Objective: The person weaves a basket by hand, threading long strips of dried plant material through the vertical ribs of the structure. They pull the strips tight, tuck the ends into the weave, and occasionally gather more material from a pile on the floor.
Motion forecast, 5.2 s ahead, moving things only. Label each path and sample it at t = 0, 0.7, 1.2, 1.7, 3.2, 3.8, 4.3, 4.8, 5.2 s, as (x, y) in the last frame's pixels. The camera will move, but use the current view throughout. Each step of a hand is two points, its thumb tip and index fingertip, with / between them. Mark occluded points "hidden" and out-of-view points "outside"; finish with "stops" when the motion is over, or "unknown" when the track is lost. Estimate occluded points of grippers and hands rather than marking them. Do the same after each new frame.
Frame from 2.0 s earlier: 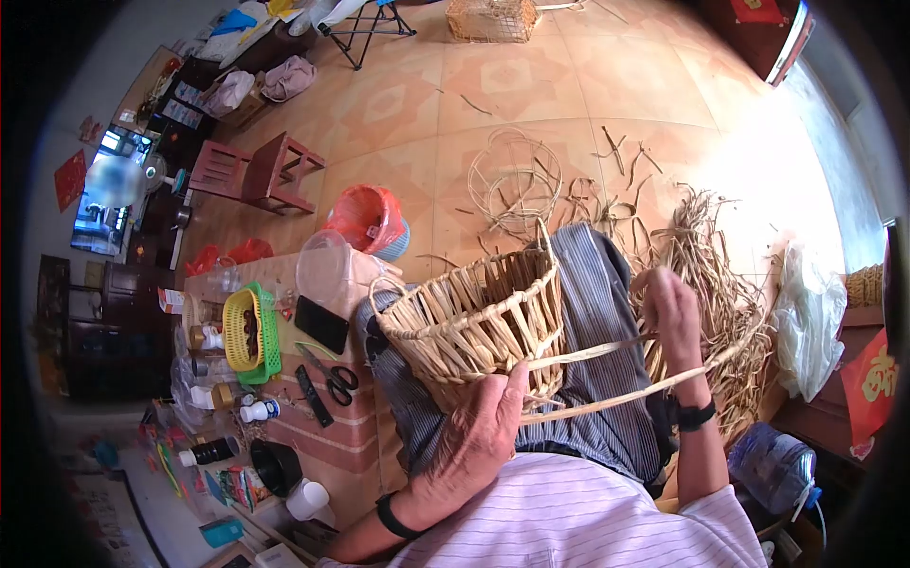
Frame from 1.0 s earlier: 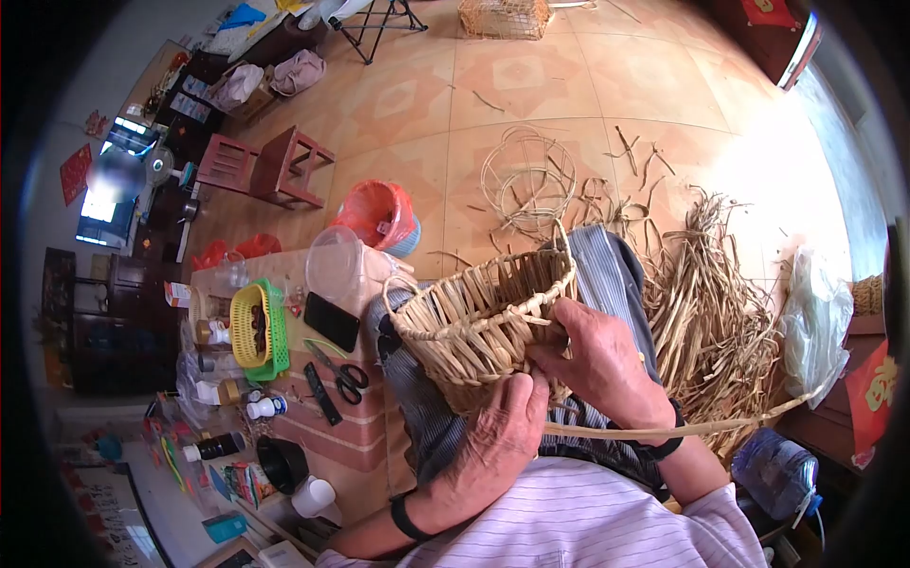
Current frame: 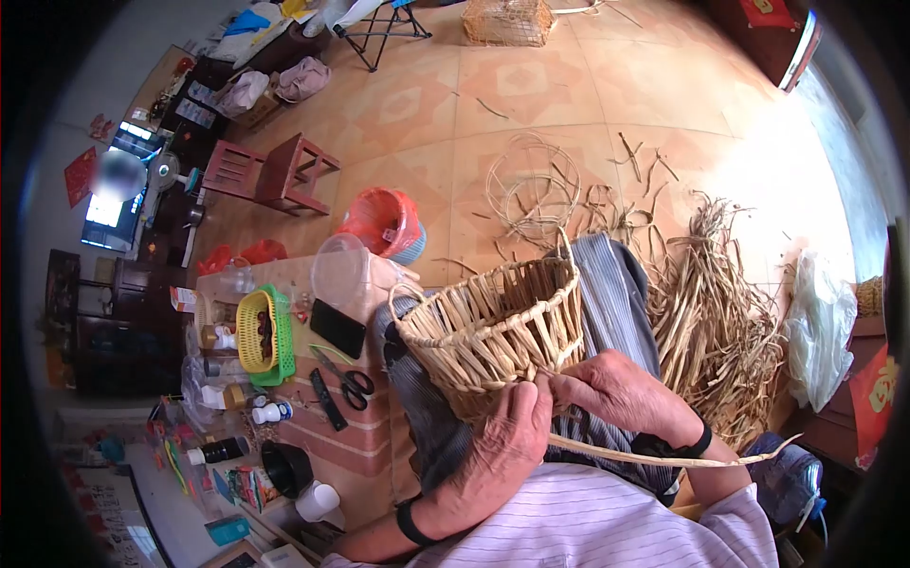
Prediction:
woven straw basket: (492, 335) (493, 366) (501, 358) (503, 355) (509, 355) (501, 362) (503, 361) (507, 362) (495, 353)
long pale dried plant strip: (671, 461) (585, 456) stops
left hand: (531, 420)/(538, 380) (495, 314)/(512, 308) (517, 355)/(528, 349) (474, 292)/(473, 289) (522, 322)/(528, 310) (552, 311)/(514, 307) (560, 347)/(534, 320) (556, 357)/(536, 333) (512, 353)/(508, 338)
right hand: (558, 384)/(561, 394) (547, 372)/(576, 382) (547, 371)/(578, 380) (553, 364)/(581, 365) (553, 369)/(554, 366) (564, 344)/(575, 346) (561, 344)/(573, 347) (571, 345)/(581, 346) (557, 359)/(570, 357)

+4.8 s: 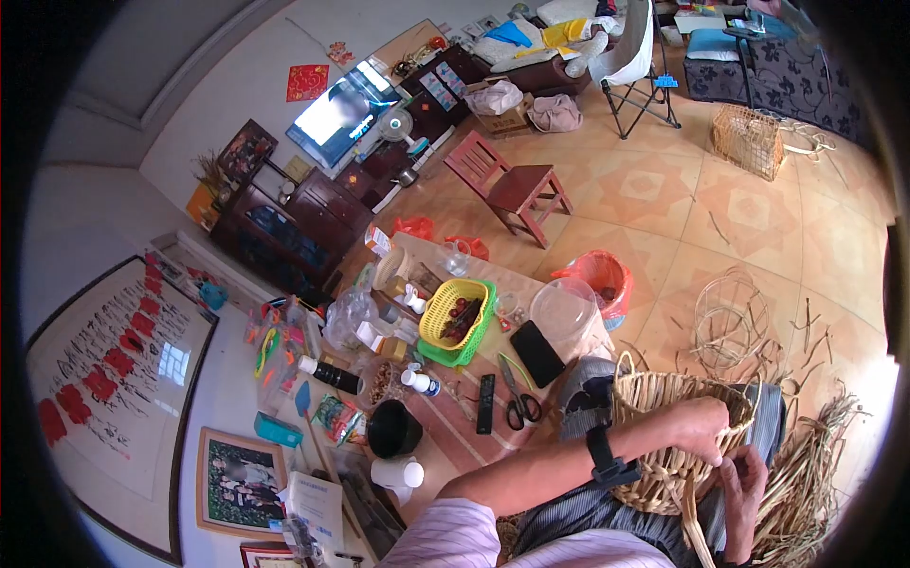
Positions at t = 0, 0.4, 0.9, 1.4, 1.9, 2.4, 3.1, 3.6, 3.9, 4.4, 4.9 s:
woven straw basket: (674, 452) (674, 440) (678, 443) (686, 434) (678, 438) (673, 438) (676, 429) (679, 427) (679, 427) (678, 437) (672, 438)
left hand: (709, 464)/(703, 440) (690, 445)/(689, 433) (700, 437)/(694, 425) (700, 433)/(692, 428) (680, 447)/(684, 432) (718, 399)/(711, 408) (679, 427)/(683, 426) (676, 423)/(676, 430) (669, 431)/(671, 435) (679, 434)/(687, 435) (697, 425)/(700, 428)
right hand: (725, 459)/(728, 463) (710, 465)/(717, 468) (710, 465)/(714, 467) (705, 464)/(712, 457) (693, 455)/(709, 447) (696, 455)/(708, 453) (697, 450)/(708, 446) (698, 454)/(710, 446) (690, 467)/(700, 447) (694, 470)/(696, 453) (695, 471)/(696, 455)

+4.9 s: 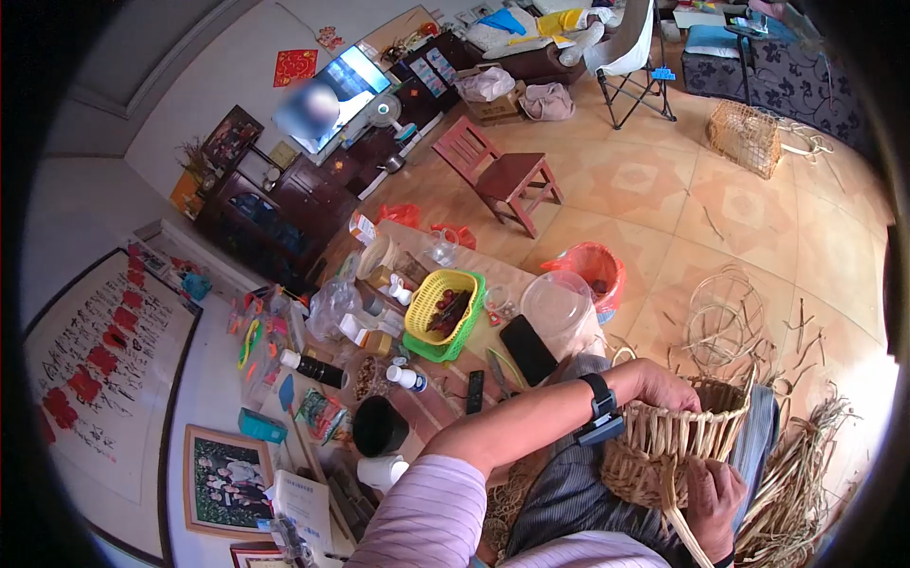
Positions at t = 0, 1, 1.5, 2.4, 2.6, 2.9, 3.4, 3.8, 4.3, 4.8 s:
dried plant strip: hidden hidden hidden (696, 477) (709, 479) (741, 488) (726, 463) (730, 459) (743, 457) (743, 457)
long pale dried plant strip: (688, 537) (688, 537) (688, 537) (688, 537) (688, 537) (688, 537) (688, 537) (688, 537) (707, 534) (741, 530)
left hand: (697, 430)/(699, 432) (707, 426)/(699, 432) (714, 423)/(700, 432) (690, 448)/(692, 427) (689, 447)/(689, 428) (692, 444)/(689, 431) (694, 445)/(687, 433) (682, 451)/(687, 424) (666, 456)/(680, 428) (667, 451)/(684, 433)
right hand: (695, 478)/(697, 462) (693, 474)/(701, 465) (690, 500)/(694, 486) (715, 489)/(720, 479) (738, 494)/(733, 484) (755, 510)/(758, 516) (711, 479)/(718, 475) (710, 476)/(725, 458) (677, 486)/(682, 472) (697, 481)/(696, 471)

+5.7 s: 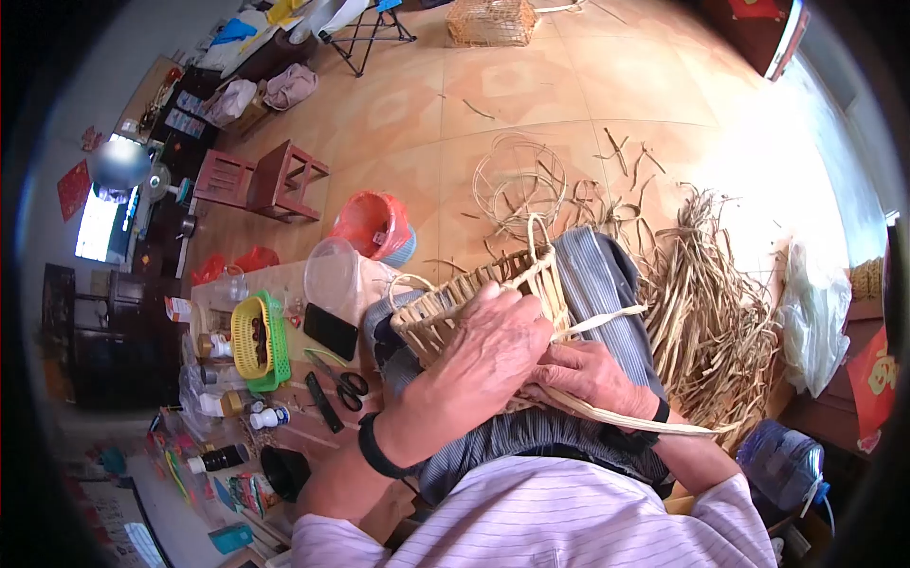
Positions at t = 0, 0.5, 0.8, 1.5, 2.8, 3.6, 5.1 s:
woven straw basket: (481, 327) (484, 321) (478, 329) (469, 337) (468, 345) (474, 344) (481, 342)
dried plant strip: (594, 322) (563, 290) (422, 251) (382, 376) (405, 415) stops
long pale dried plant strip: (628, 422) (623, 424) (615, 390) (574, 357) (588, 363) (574, 375) (569, 352)
left hand: (535, 349)/(537, 344) (521, 337)/(513, 334) (453, 335)/(470, 369) (407, 356)/(412, 352) (491, 334)/(494, 330) (501, 329)/(503, 325) (494, 340)/(507, 337)
right hand: (535, 391)/(526, 374) (527, 390)/(535, 373) (527, 361)/(527, 344) (504, 345)/(516, 336) (511, 346)/(505, 332) (511, 353)/(505, 341) (506, 355)/(515, 352)

